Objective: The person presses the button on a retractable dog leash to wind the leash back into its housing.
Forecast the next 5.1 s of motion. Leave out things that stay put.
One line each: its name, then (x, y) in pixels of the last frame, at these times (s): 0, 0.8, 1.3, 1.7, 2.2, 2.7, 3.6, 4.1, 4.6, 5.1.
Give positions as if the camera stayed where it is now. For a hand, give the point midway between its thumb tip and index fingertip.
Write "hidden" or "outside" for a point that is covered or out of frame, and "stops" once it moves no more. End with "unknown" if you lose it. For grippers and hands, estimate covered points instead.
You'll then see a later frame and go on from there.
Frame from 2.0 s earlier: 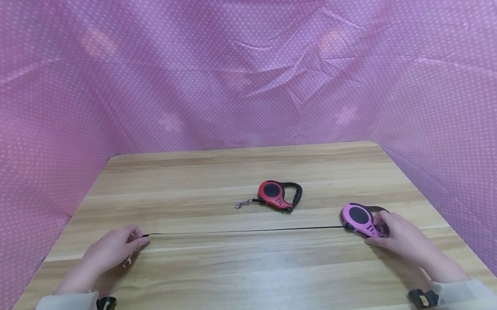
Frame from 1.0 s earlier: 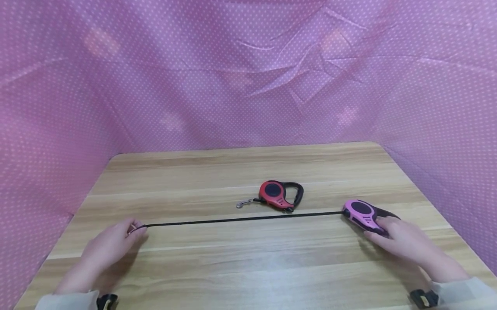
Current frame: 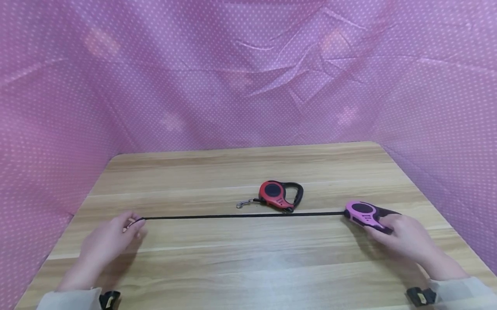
pink retractable dog leash: (369, 214) (364, 208) (362, 205) (357, 204) (353, 204) (350, 204) (338, 198) (335, 197) (329, 194) (323, 190)
left hand: (141, 220) (147, 219) (148, 220) (152, 220) (159, 218) (164, 219) (169, 209) (171, 208) (177, 203) (183, 199)
right hand: (372, 232) (365, 224) (365, 220) (360, 220) (357, 220) (352, 218) (342, 213) (338, 211) (333, 207) (328, 203)

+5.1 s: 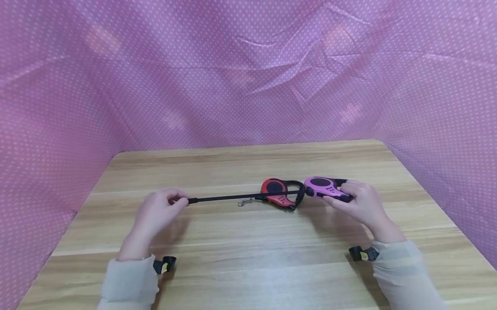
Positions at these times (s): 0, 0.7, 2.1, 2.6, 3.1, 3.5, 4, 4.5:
pink retractable dog leash: (326, 189) (322, 190) (315, 194) (313, 195) (311, 198) stops
left hand: (185, 197) (190, 200) (201, 204) (202, 206) (205, 208) (207, 209) (209, 207) (212, 208)
right hand: (331, 202) (327, 203) (320, 207) (318, 209) (316, 211) stops

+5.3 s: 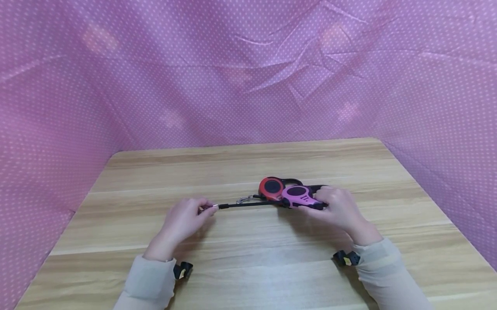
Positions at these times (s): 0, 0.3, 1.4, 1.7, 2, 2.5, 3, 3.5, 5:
pink retractable dog leash: (302, 197) (301, 197) (299, 200) (298, 200) (298, 199) (298, 200) (297, 201) (295, 201) (288, 203)
left hand: (214, 207) (214, 207) (217, 209) (216, 209) (217, 209) (217, 209) (219, 209) (223, 210) (229, 213)
right hand: (305, 210) (304, 210) (302, 212) (302, 212) (301, 212) (301, 212) (300, 213) (298, 214) (292, 216)

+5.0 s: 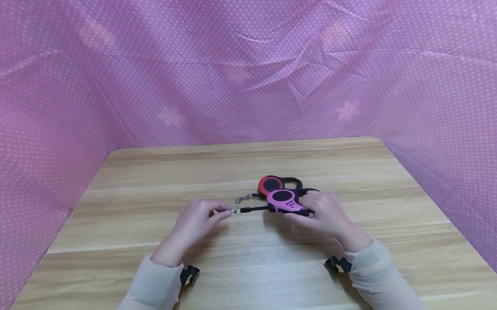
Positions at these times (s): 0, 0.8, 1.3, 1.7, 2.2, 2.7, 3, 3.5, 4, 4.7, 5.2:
pink retractable dog leash: (288, 202) (286, 204) (283, 205) (281, 207) (279, 208) (279, 208) (278, 208) (278, 210) (277, 217) (273, 220) (273, 223)
left hand: (229, 213) (232, 215) (233, 215) (234, 216) (235, 219) (235, 223) (236, 222) (236, 222) (234, 227) (229, 229) (227, 235)
right hand: (292, 216) (290, 218) (287, 220) (285, 222) (284, 223) (284, 223) (284, 223) (283, 224) (282, 230) (282, 237) (281, 243)

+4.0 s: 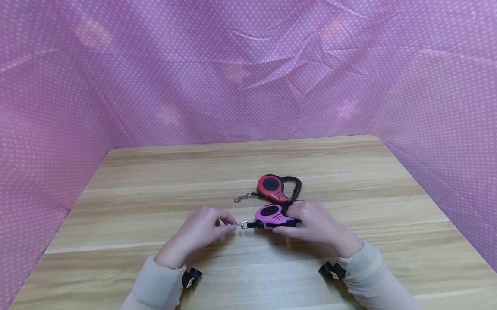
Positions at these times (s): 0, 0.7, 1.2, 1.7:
left hand: (233, 227) (228, 229) (226, 234) (226, 236)
right hand: (281, 229) (282, 237) (280, 242) (281, 245)

